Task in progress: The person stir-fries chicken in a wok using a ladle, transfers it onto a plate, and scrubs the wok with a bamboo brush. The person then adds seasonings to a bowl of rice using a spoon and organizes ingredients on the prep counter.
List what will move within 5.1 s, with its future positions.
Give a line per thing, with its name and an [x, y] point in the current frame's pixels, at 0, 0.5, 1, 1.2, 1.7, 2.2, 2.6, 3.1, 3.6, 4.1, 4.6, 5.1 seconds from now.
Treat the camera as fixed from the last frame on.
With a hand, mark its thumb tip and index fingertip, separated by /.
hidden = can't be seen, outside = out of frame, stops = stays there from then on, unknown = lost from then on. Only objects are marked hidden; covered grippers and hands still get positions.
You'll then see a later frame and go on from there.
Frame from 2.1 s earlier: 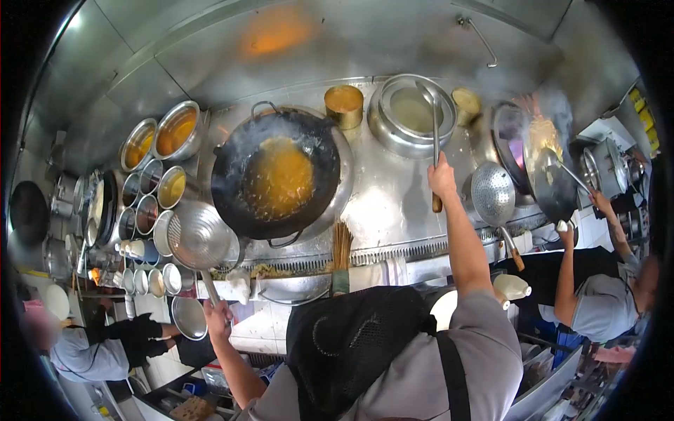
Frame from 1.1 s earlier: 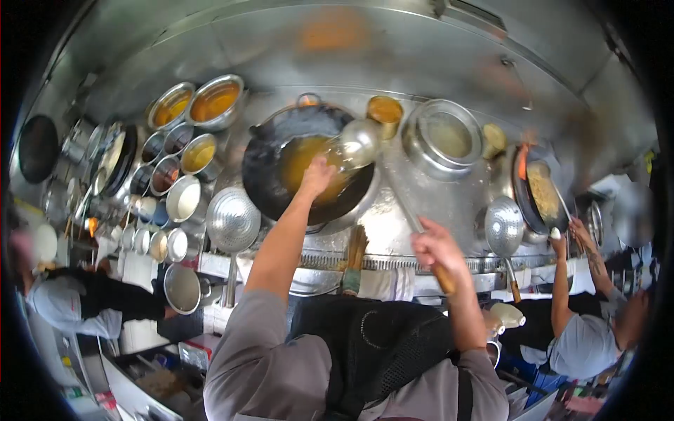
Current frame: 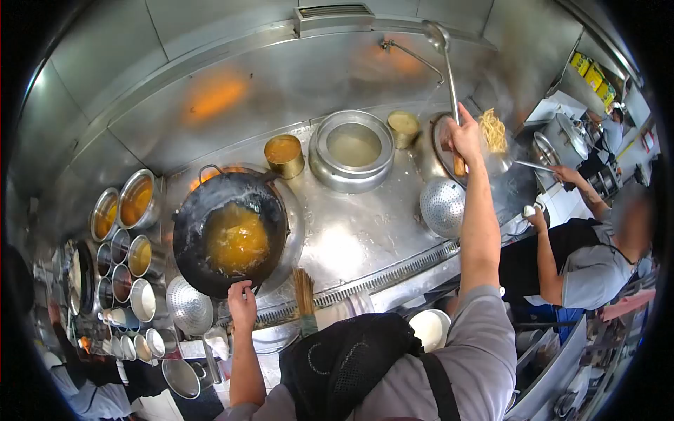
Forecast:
steel ladle with wooden handle: [452, 93] [454, 123] [453, 119] [406, 141] [258, 262] [233, 278] [168, 304] [153, 306] [151, 300] [157, 298] [164, 303] [164, 301]
bamboo brush with green grip: [304, 300] [304, 300] [304, 300] [304, 300] [304, 300] [304, 300] [307, 302] [266, 243] [233, 238] [200, 211] [221, 241] [230, 231]
left hand: [246, 287]/[248, 282] [247, 285]/[249, 283] [257, 285]/[253, 287] [257, 285]/[252, 289] [265, 310]/[236, 288] [266, 334]/[255, 315] [180, 319]/[170, 315] [141, 319]/[140, 320] [168, 324]/[163, 322] [148, 320]/[148, 322] [159, 323]/[158, 324] [163, 325]/[161, 325]
right hand: [449, 118]/[458, 104] [454, 150]/[459, 135] [449, 152]/[460, 133] [402, 188]/[413, 162] [270, 288]/[269, 276] [277, 305]/[272, 307] [299, 317]/[314, 293] [257, 270]/[262, 251] [240, 251]/[229, 234] [215, 237]/[206, 216] [231, 248]/[218, 229] [240, 236]/[227, 220]

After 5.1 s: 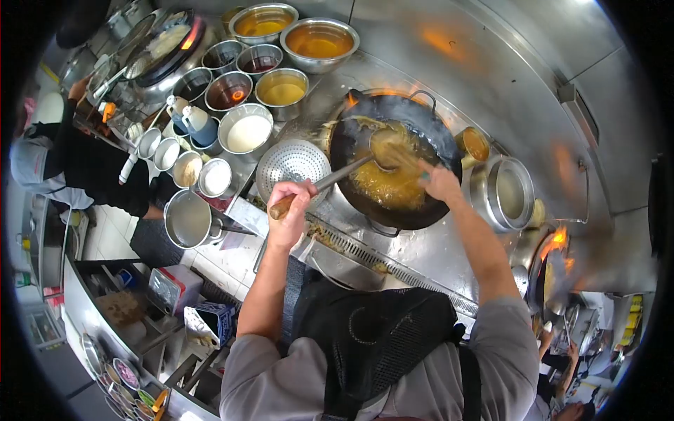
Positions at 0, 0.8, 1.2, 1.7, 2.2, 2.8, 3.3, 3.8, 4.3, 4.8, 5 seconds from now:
steel ladle with wooden handle: [339, 174] [355, 203] [360, 205] [365, 197] [363, 192] [376, 173] [413, 201] [416, 220] [362, 211] [378, 219] [380, 221]
bamboo brush with green grip: [405, 162] [382, 187] [424, 160] [432, 147] [426, 161] [463, 178] [533, 172] [567, 193] [463, 185] [422, 198] [403, 167]
left hand: [305, 194]/[300, 190] [320, 236]/[331, 245] [330, 245]/[332, 250] [343, 239]/[343, 245] [328, 237]/[323, 228] [319, 240]/[317, 220] [339, 252]/[343, 233] [353, 278]/[359, 254] [309, 260]/[319, 238] [331, 250]/[343, 255] [340, 259]/[348, 261]
right hand: [421, 179]/[421, 156] [401, 210]/[398, 183] [431, 181]/[434, 161] [426, 181]/[438, 161] [435, 184]/[438, 164] [486, 198]/[482, 173] [543, 206]/[553, 177] [547, 221]/[572, 211] [475, 219]/[487, 192] [437, 227]/[440, 198] [418, 198]/[424, 170]

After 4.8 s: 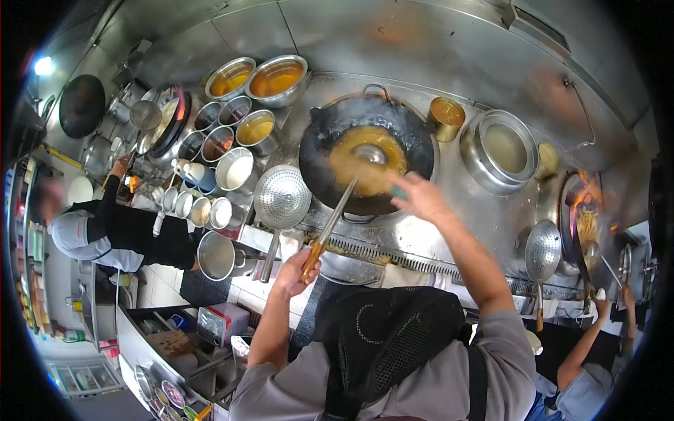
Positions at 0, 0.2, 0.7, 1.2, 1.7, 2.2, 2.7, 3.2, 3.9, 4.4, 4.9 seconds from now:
steel ladle with wooden handle: [340, 208] [338, 209] [338, 193] [352, 189] [382, 183] [433, 255] [438, 258] stops
bamboo brush with green grip: [374, 177] [359, 157] [397, 91] [462, 45] [557, 80] [489, 169] [383, 149] [385, 138] [339, 169] [364, 152] [355, 142]
small white cloth: [291, 244] [291, 244] [291, 244] [291, 244] [291, 244] [291, 244] [291, 244] [297, 242] [355, 222] [354, 224] [347, 222]
left hand: [306, 246]/[321, 249] [311, 251]/[323, 252] [317, 246]/[311, 235] [319, 268]/[321, 250] [323, 260]/[320, 235] [396, 297]/[395, 285] [285, 253]/[273, 241] [300, 246]/[290, 234] [358, 215]/[357, 210] [357, 218]/[357, 212] [348, 215]/[352, 211]
right hand: [398, 200]/[389, 170] [383, 180]/[378, 152] [414, 122]/[420, 91] [482, 79]/[488, 48] [562, 146]/[571, 109] [497, 203]/[508, 181] [391, 160]/[395, 145] [393, 157]/[397, 136] [350, 176]/[356, 163] [368, 164]/[374, 150] [360, 156]/[368, 141]

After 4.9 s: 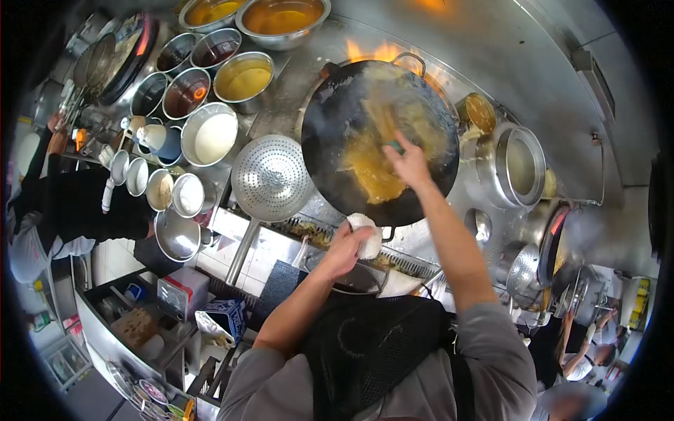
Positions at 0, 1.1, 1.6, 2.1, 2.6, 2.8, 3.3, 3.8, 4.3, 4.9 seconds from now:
black wok: [380, 143] [382, 146] [381, 146] [383, 148] [382, 147] [382, 147] [388, 150] [389, 154] [418, 145] [420, 137]
bamboo brush with green grip: [384, 126] [404, 152] [382, 130] [423, 172] [409, 123] [351, 130] [474, 183] [444, 282] [479, 201] [442, 207]
small white cloth: [365, 234] [370, 235] [370, 237] [369, 237] [367, 235] [366, 234] [367, 234] [366, 246] [375, 260] [368, 237]
left hand: [370, 227]/[371, 219] [374, 229]/[375, 222] [374, 228]/[376, 224] [370, 226]/[373, 223] [366, 226]/[371, 223] [367, 225]/[371, 221] [378, 222]/[379, 220] [376, 241]/[375, 235] [384, 255]/[374, 237] [381, 237]/[367, 211]
right hand: [389, 147]/[399, 129] [396, 174]/[399, 153] [382, 155]/[393, 139] [431, 194]/[431, 171] [419, 150]/[427, 127] [358, 153]/[364, 137] [480, 210]/[484, 194] [433, 311]/[446, 293] [485, 219]/[471, 208] [438, 241]/[449, 220]

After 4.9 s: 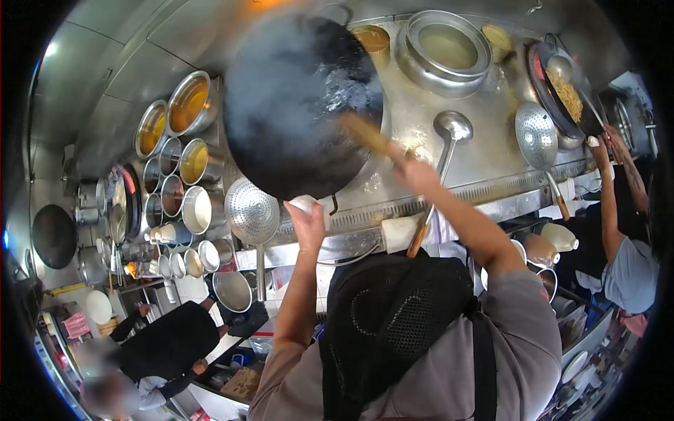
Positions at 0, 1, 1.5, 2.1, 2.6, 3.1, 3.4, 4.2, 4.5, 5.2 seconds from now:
black wok: [303, 108] [300, 126] [304, 122] [308, 125] [303, 124] [322, 123] stops
bamboo brush with green grip: [374, 140] [396, 163] [393, 95] [265, 158] [312, 174] [394, 212] [397, 193] [402, 199] stops
small white cloth: [306, 207] [304, 224] [298, 208] [303, 201] [293, 203] [271, 259] [282, 250] hidden hidden hidden
left hand: [316, 201]/[293, 189] [310, 220]/[298, 211] [298, 203]/[288, 195] [300, 192]/[300, 192] [289, 190]/[295, 188] [273, 255]/[265, 246] [286, 253]/[275, 242] [384, 267]/[389, 256] [409, 265]/[416, 255] [369, 287]/[372, 279]
right hand: [396, 170]/[391, 144] [401, 199]/[414, 169] [421, 126]/[409, 95] [279, 174]/[271, 150] [338, 179]/[327, 164] [390, 243]/[409, 214] [394, 217]/[410, 198] [414, 352]/[414, 350] [349, 368]/[347, 366] [374, 377]/[377, 373]

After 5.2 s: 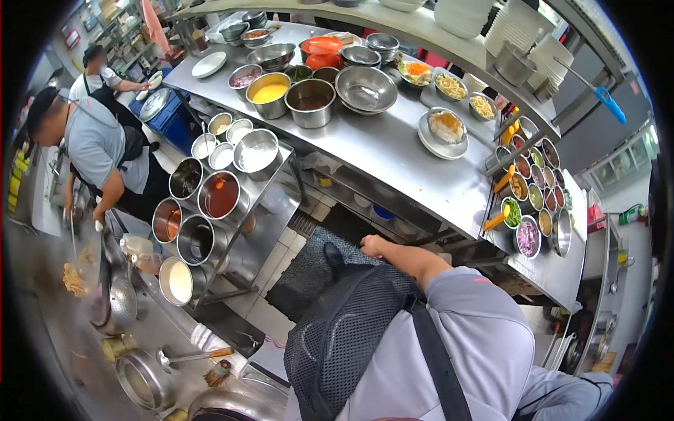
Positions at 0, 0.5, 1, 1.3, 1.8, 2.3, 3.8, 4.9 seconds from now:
left hand: [303, 328]/[299, 327] [303, 301]/[296, 300] [314, 288]/[307, 287] [308, 290]/[303, 289] [293, 304]/[291, 307] [285, 297]/[282, 295] [290, 267]/[288, 265] [332, 179]/[327, 174]
right hand: [363, 247]/[361, 243] [372, 248]/[371, 245] [418, 263]/[416, 261] [403, 253]/[402, 250] [384, 264]/[384, 258] [378, 262]/[378, 256] [378, 142]/[345, 167] [360, 282]/[366, 285]

